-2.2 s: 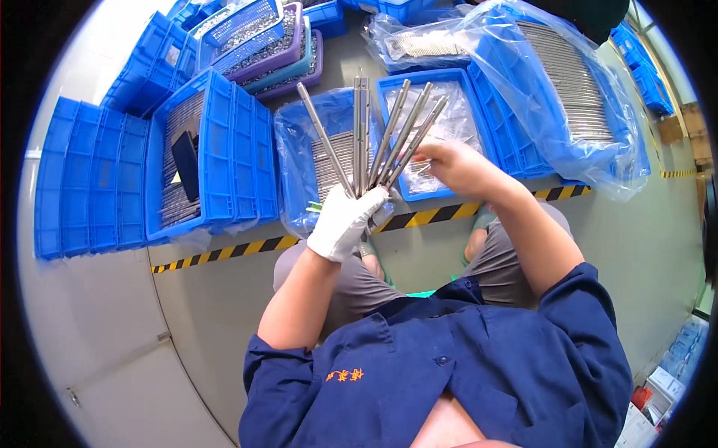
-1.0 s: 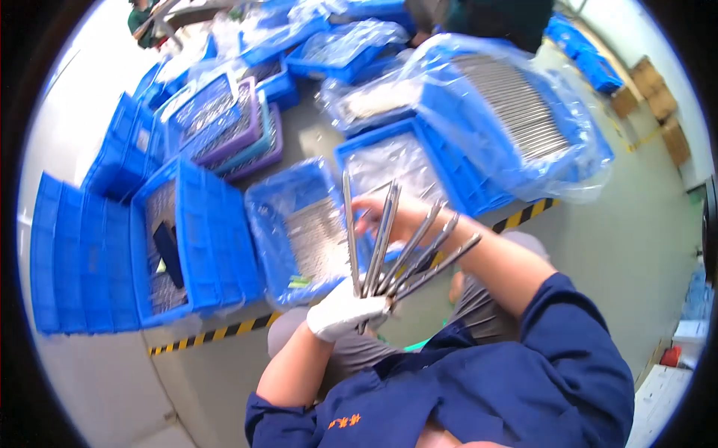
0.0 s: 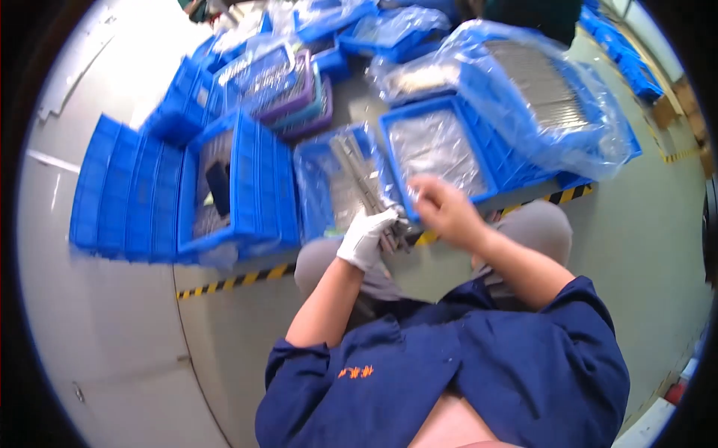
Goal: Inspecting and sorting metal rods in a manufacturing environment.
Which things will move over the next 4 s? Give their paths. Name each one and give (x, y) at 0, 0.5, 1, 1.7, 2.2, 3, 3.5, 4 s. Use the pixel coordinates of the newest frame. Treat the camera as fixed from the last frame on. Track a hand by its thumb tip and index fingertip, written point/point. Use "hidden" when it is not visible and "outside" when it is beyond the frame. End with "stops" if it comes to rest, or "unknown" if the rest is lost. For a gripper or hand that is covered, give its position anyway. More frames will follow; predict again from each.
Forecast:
bundle of metal rods: (368, 190) (426, 271) (382, 173) (387, 174) (364, 167) (423, 226) (419, 225) (393, 178)
metal ring gauge: hidden hidden (419, 139) hidden hidden (406, 198) hidden hidden
single metal rod: hidden hidden hidden (399, 165) (453, 94) hidden hidden hidden
left hand: (396, 213)/(399, 209) (446, 311)/(451, 302) (391, 207)/(398, 214) (395, 210)/(402, 211) (380, 193)/(387, 197) (445, 266)/(449, 261) (424, 248)/(439, 244) (397, 205)/(408, 208)
right hand: (415, 205)/(406, 192) (409, 272)/(415, 276) (408, 126)/(399, 138) (404, 137)/(397, 145) (476, 87)/(471, 88) (413, 179)/(396, 191) (401, 193)/(406, 201) (393, 149)/(388, 159)

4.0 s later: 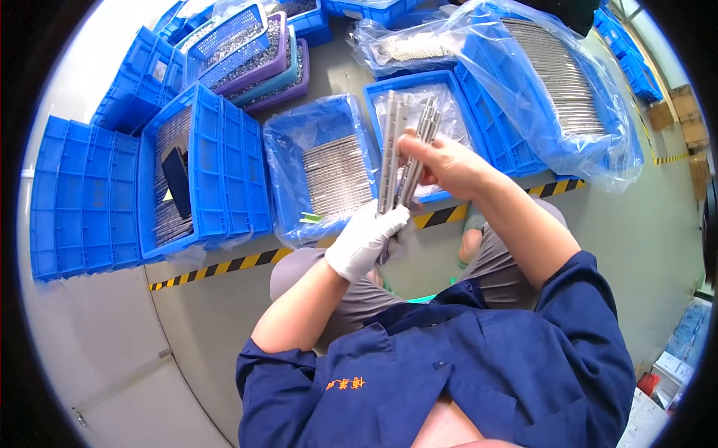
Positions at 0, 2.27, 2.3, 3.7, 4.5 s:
bundle of metal rods: (399, 174) (375, 187) (376, 187) (365, 175) (371, 173)
metal ring gauge: hidden (452, 146) (452, 147) (424, 131) (408, 121)
single metal rod: hidden hidden hidden (400, 170) (385, 196)
left hand: (405, 211)/(414, 209) (385, 222)/(385, 219) (384, 222)/(384, 218) (379, 203)/(385, 221) (389, 196)/(397, 203)
right hand: (404, 137)/(394, 146) (460, 165)/(443, 135) (458, 166)/(442, 135) (439, 135)/(426, 129) (409, 157)/(401, 161)

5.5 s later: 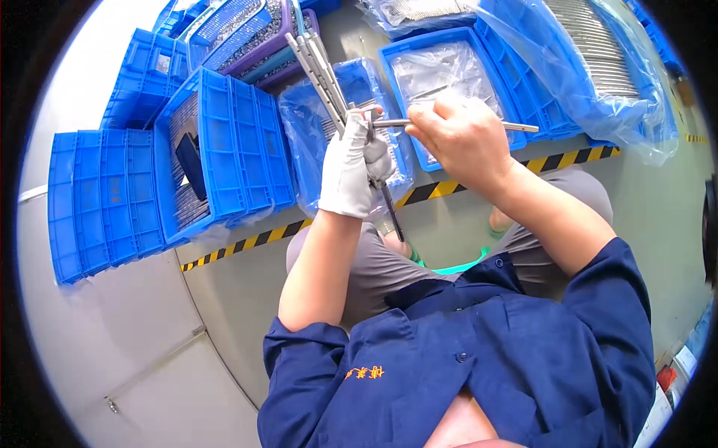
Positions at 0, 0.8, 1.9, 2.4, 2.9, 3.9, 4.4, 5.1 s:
bundle of metal rods: (337, 106) (333, 116) (377, 127) (391, 140) (397, 146) (399, 146) (406, 143) (407, 144)
metal ring gauge: (369, 123) hidden (427, 100) (508, 47) (467, 125) (500, 68) (470, 123) (518, 56)
single metal rod: (451, 124) (428, 148) (401, 171) (417, 163) (426, 175) (425, 178) (432, 176) (428, 182)
left hand: (351, 110)/(385, 114) (361, 118)/(379, 124) (402, 152)/(409, 154) (406, 179)/(404, 179) (414, 183)/(416, 186) (424, 180)/(421, 192) (427, 181)/(426, 192) (426, 183)/(430, 193)
right hand: (415, 131)/(421, 120) (398, 151)/(408, 153) (415, 144)/(395, 129) (495, 64)/(480, 49) (472, 148)/(447, 115) (501, 85)/(481, 62) (477, 141)/(453, 111) (505, 76)/(490, 62)

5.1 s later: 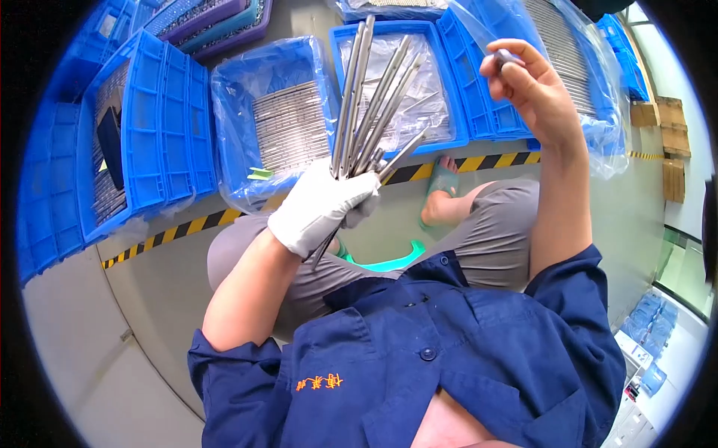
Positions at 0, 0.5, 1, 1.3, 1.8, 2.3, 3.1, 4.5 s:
bundle of metal rods: (360, 132) (375, 125) (370, 130) (363, 129) (365, 130) (381, 142) (405, 175) (410, 183)
metal ring gauge: (506, 59) (473, 73) (480, 89) (480, 83) (451, 97) (480, 81) (480, 72) (484, 95)
single metal rod: (380, 177) (395, 167) (392, 178) (390, 175) (385, 169) (394, 183) (404, 235) (409, 234)
left hand: (378, 179)/(380, 189) (385, 168)/(384, 186) (383, 169)/(387, 183) (382, 172)/(384, 174) (377, 165)/(378, 177) (386, 181)/(383, 190) (410, 228)/(393, 232) (415, 232)/(410, 211)
right hand: (487, 76)/(472, 59) (491, 81)/(458, 57) (493, 104)/(456, 71) (501, 92)/(456, 70) (451, 115)/(439, 88) (481, 95)/(459, 72) (484, 80)/(457, 66) (489, 126)/(461, 85)

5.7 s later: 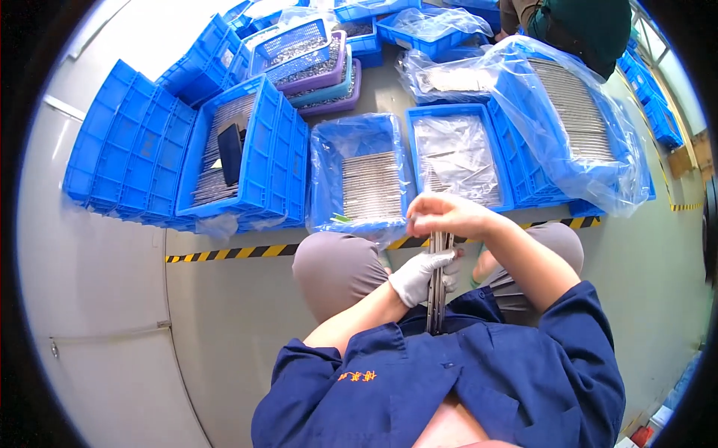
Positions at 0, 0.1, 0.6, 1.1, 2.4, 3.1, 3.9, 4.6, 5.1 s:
bundle of metal rods: (438, 263) (426, 268) (407, 195) (476, 185) (404, 177) (407, 183) (411, 190) (422, 203) (427, 209)
metal ring gauge: hidden hidden hidden hidden (479, 133) (487, 150) (477, 149) (472, 150) (487, 145)
left hand: (453, 247)/(457, 250) (433, 227)/(436, 235) (402, 177)/(405, 175) (459, 199)/(477, 208) (410, 202)/(414, 208) (405, 210)/(407, 217) (407, 215)/(408, 216) (417, 216)/(417, 228) (423, 222)/(417, 237)
right hand: (422, 221)/(414, 214) (441, 185)/(435, 180) (446, 170)/(435, 173) (469, 156)/(470, 167) (478, 140)/(471, 121) (489, 164)/(479, 139) (480, 158)/(472, 143) (476, 153)/(464, 145) (483, 157)/(474, 146)

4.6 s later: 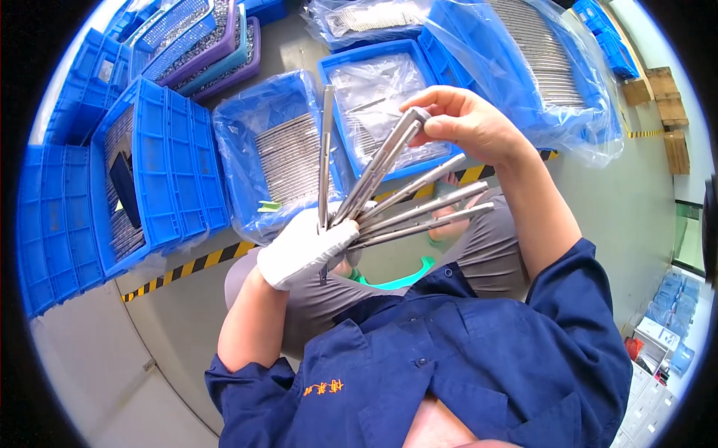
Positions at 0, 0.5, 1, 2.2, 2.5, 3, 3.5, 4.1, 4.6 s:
bundle of metal rods: (359, 199) (366, 204) (375, 212) (351, 186) (262, 134) (287, 120) stops
metal ring gauge: (420, 116) (440, 108) (428, 140) (516, 66) (518, 93) (488, 101) (474, 98) (469, 102) (467, 103)
left hand: (355, 222)/(358, 230) (365, 227)/(361, 240) (380, 236)/(370, 250) (342, 218)/(340, 194) (245, 144)/(248, 139) (269, 124)/(275, 117) (300, 122)/(288, 107) (297, 114)/(290, 102) (305, 121)/(290, 106)
right hand: (428, 123)/(405, 108) (438, 128)/(420, 108) (434, 160)/(418, 133) (522, 67)/(505, 54) (527, 98)/(510, 76) (491, 98)/(488, 93) (475, 96)/(474, 93) (469, 98)/(470, 97) (467, 100)/(467, 97)

